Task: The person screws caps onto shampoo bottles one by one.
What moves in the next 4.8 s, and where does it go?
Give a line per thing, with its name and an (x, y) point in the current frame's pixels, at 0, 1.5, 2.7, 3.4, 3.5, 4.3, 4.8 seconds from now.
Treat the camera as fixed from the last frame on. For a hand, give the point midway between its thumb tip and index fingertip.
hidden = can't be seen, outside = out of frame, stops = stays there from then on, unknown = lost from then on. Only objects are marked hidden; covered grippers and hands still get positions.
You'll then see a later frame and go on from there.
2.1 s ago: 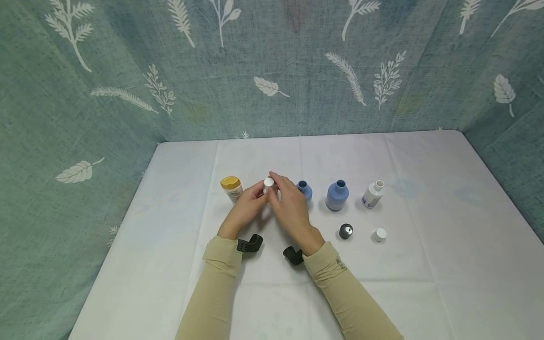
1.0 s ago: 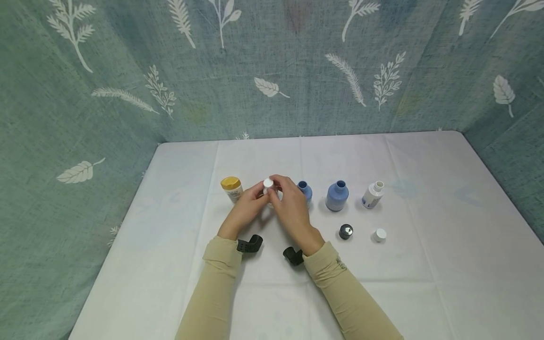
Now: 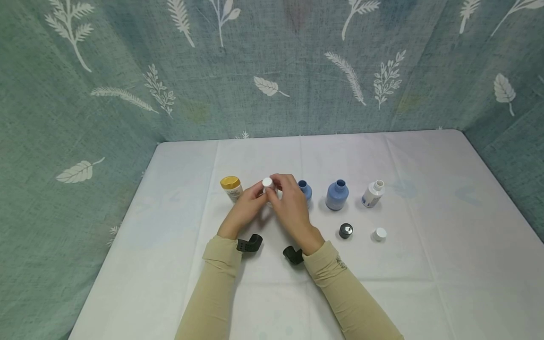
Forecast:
left hand: (264, 187) (264, 190) (264, 185) (259, 168) (258, 167) (273, 169) (293, 176)
right hand: (259, 183) (258, 184) (257, 182) (257, 171) (259, 171) (284, 184) (296, 212)

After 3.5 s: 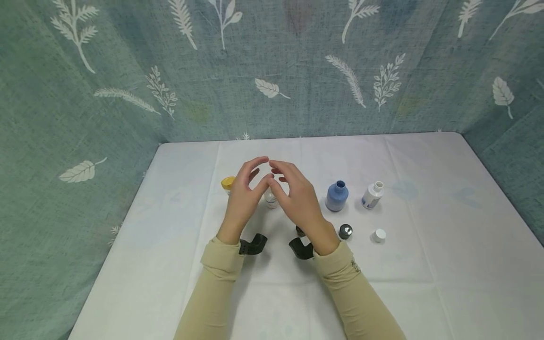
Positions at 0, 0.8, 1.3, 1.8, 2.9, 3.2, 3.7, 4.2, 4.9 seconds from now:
black bottle cap: (300, 230) (300, 230) (300, 230) (300, 230) (302, 226) (307, 223) (317, 204) (308, 186) (304, 170)
left hand: (259, 167) (274, 169) (294, 177) (291, 178) (296, 187) stops
right hand: (260, 171) (284, 184) (296, 212) (297, 217) (292, 229) (295, 223) (304, 204) (296, 183) (293, 166)

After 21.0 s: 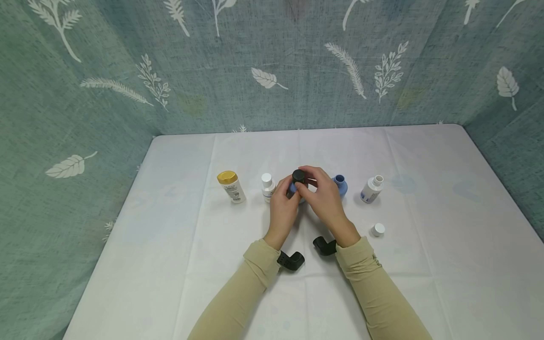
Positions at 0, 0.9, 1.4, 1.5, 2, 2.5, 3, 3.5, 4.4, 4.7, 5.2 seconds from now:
left hand: (290, 180) (291, 180) (291, 181) (291, 181) (291, 180) (292, 180) (291, 178) (290, 176) (314, 179) (324, 178) (328, 178)
right hand: (287, 175) (288, 175) (288, 175) (287, 176) (288, 175) (287, 176) (287, 175) (288, 172) (324, 166) (341, 182) (332, 218)

